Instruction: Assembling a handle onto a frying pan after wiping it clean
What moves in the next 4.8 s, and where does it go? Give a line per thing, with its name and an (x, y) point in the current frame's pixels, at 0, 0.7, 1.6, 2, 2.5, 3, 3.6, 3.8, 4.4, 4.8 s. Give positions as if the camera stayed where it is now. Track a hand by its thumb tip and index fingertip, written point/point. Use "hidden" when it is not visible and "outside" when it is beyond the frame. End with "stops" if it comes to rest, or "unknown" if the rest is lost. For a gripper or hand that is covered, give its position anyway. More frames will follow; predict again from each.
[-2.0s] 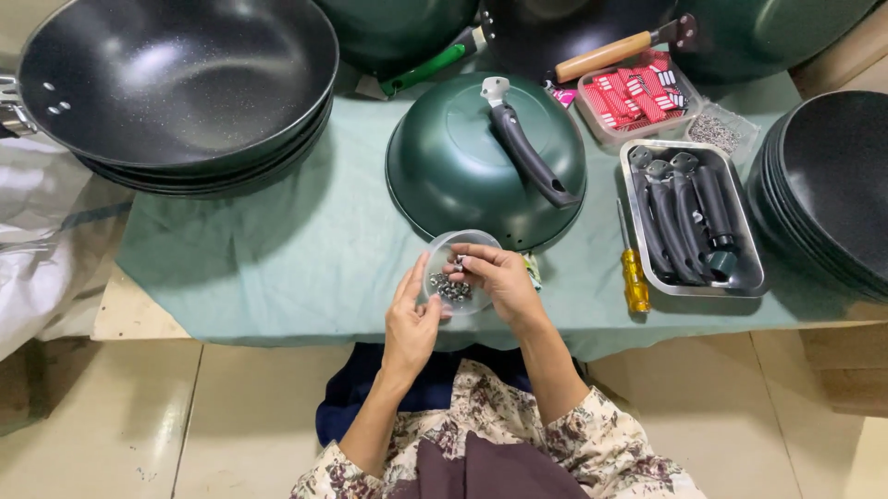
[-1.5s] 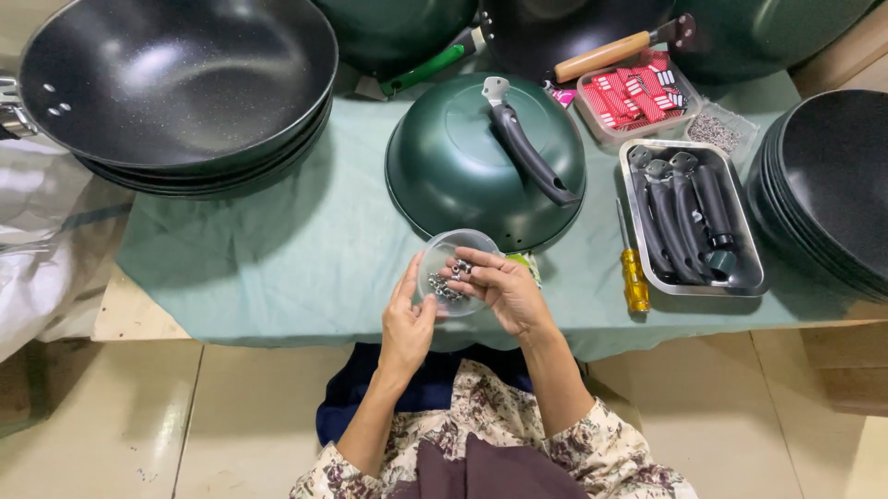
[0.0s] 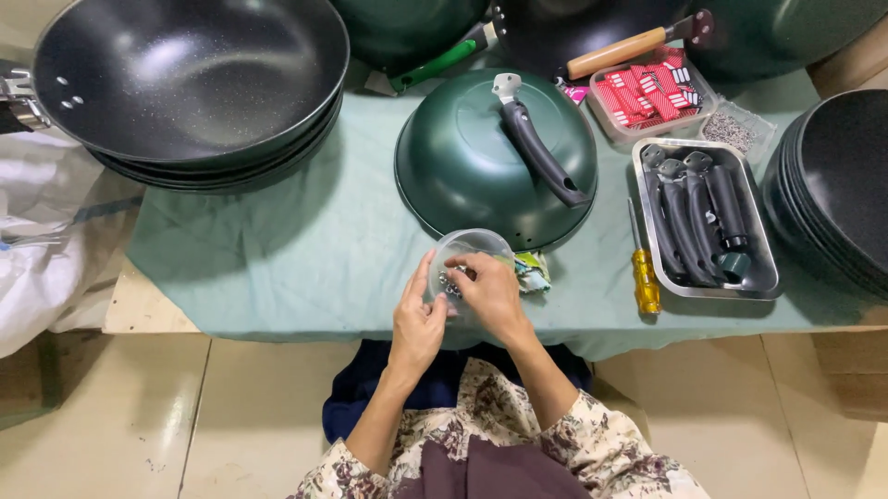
clear plastic bowl of nuts and screws: (472, 270) (470, 268) (471, 269) (465, 266) (421, 252) (276, 240) (289, 243) stops
handful of small nuts and screws: hidden (456, 270) hidden hidden hidden (591, 280) (613, 285) (621, 286) stops
left hand: (438, 299)/(431, 251) (439, 297)/(430, 252) (439, 298)/(431, 253) (439, 298)/(423, 254) (395, 288)/(371, 245) (265, 276)/(229, 247) (428, 277)/(431, 250) (579, 297)/(602, 281) (566, 286)/(598, 274) (472, 273)/(474, 262)
right hand: (448, 276)/(446, 266) (444, 276)/(448, 269) (453, 274)/(450, 272) (444, 272)/(450, 275) (476, 259)/(477, 254) (604, 270)/(597, 261) (621, 282)/(608, 263) (621, 278)/(602, 258) (642, 276)/(635, 258) (636, 215)/(629, 196)

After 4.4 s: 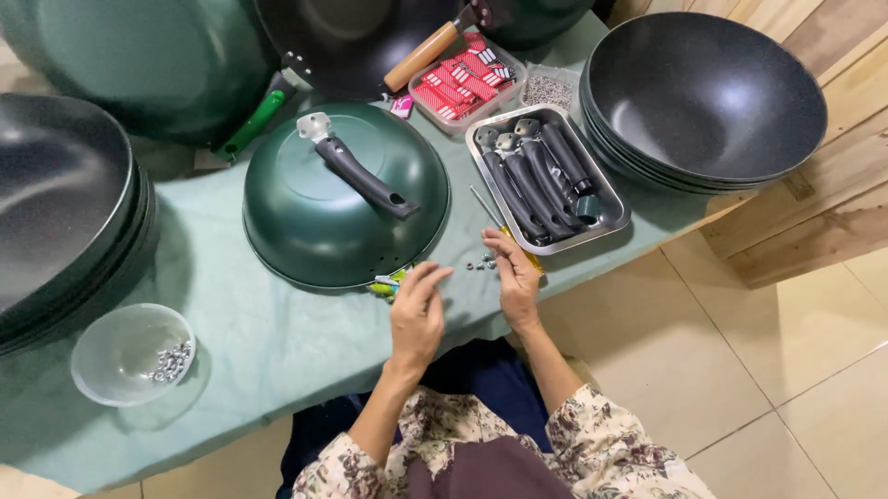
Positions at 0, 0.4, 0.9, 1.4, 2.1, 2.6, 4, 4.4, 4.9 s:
green frying pan: (347, 195) (347, 195) (338, 198) (336, 210) stops
black pan handle with metal bracket: (358, 173) (358, 173) (365, 181) (419, 294) (412, 351) (407, 353) (400, 356) stops
left hand: (432, 292)/(451, 271) (356, 310)/(360, 298) (358, 288)/(341, 281) (350, 288)/(370, 290) (364, 288)/(378, 292) stops
right hand: (499, 254)/(484, 241) (456, 207)/(446, 192) (391, 216)/(395, 198) (450, 371)/(464, 353) (420, 447)/(432, 429) (416, 445)/(420, 434) (407, 453)/(407, 443) stops

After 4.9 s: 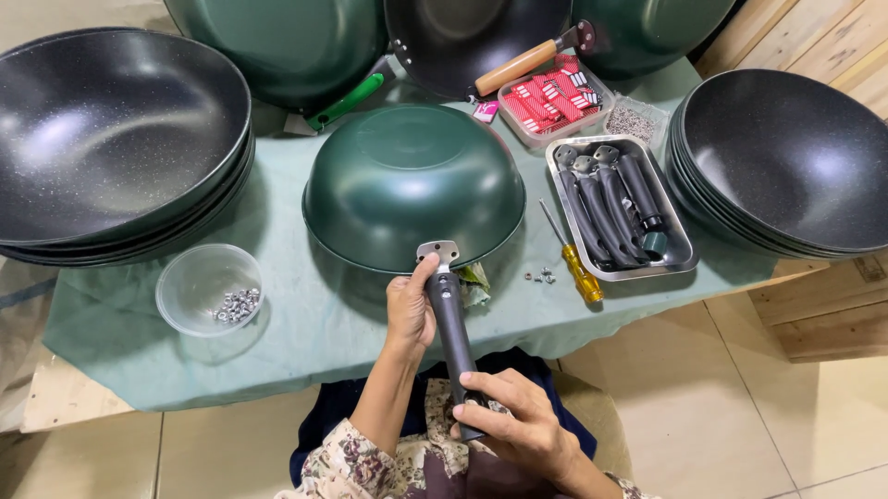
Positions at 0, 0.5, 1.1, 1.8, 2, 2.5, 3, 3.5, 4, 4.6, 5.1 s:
black pan handle with metal bracket: (454, 334) (443, 337) (443, 338) (444, 336) (444, 337) (443, 338) (441, 340) (439, 339) (433, 338) stops
left hand: (428, 260)/(438, 269) (423, 261)/(431, 270) (421, 261)/(431, 268) (420, 263)/(431, 272) (421, 262)/(432, 272) (420, 262)/(431, 269) (422, 255)/(418, 280) (419, 253)/(415, 281) (415, 250)/(405, 281) stops
right hand: (452, 421)/(459, 409) (447, 430)/(443, 406) (459, 413)/(440, 402) (459, 411)/(441, 400) (457, 414)/(440, 401) (475, 413)/(443, 398) (558, 273)/(554, 266) (534, 267)/(531, 258) (459, 255)/(463, 246) (432, 248)/(425, 237) (439, 241)/(424, 237)

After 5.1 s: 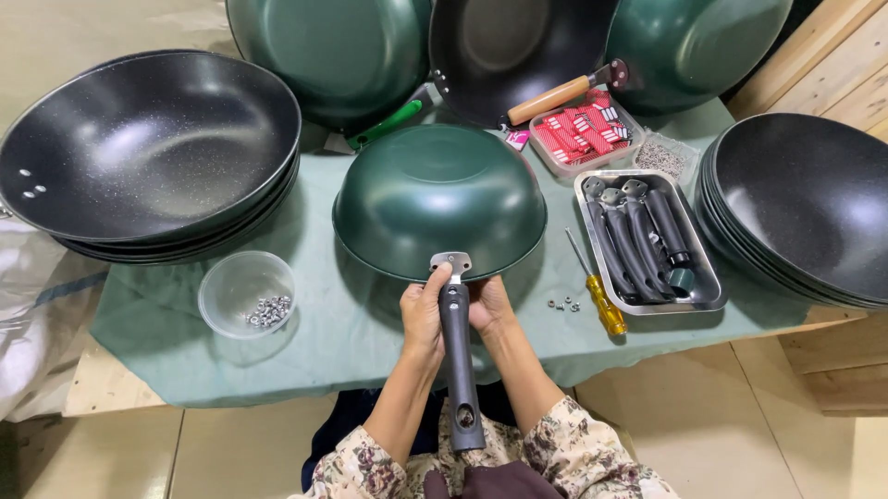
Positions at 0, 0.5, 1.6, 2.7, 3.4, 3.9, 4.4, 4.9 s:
right hand: (467, 255)/(454, 250) (503, 269)/(481, 266) (563, 290)/(566, 283) (445, 255)/(448, 257) (443, 259)/(446, 257) (442, 257)/(446, 252) (449, 256)/(436, 251) (442, 256)/(436, 258)

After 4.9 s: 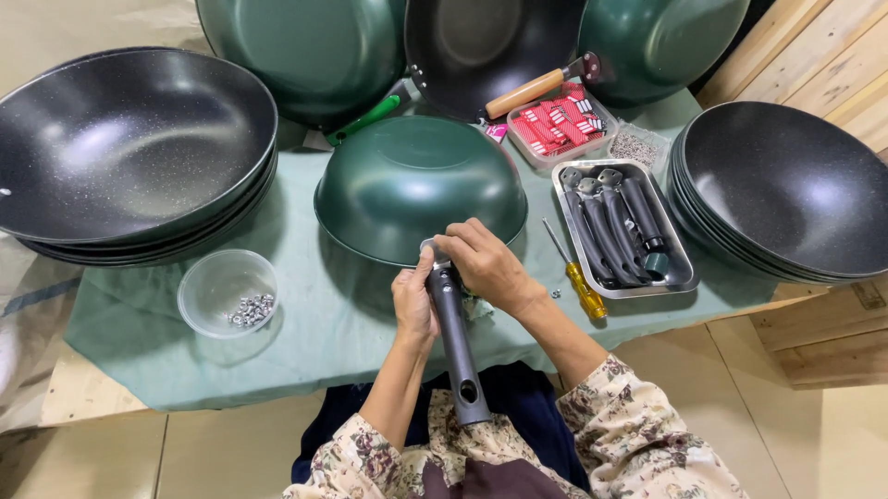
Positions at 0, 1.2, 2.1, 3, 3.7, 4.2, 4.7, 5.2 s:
right hand: (441, 241)/(435, 243) (446, 240)/(442, 243) (441, 242)/(448, 241) (441, 238)/(446, 238) (441, 244)/(453, 240) (440, 242)/(455, 243) (479, 240)/(445, 223) (485, 246)/(457, 261)

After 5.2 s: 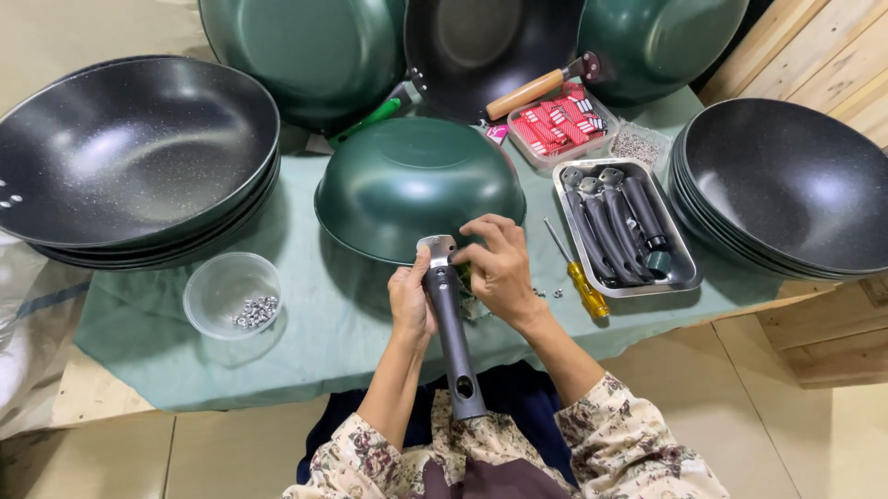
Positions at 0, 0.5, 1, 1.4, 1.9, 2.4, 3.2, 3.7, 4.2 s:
right hand: (481, 245)/(453, 260) (486, 243)/(450, 240) (568, 288)/(563, 278) (562, 287)/(563, 284) (482, 259)/(477, 269) (450, 250)/(446, 243) stops

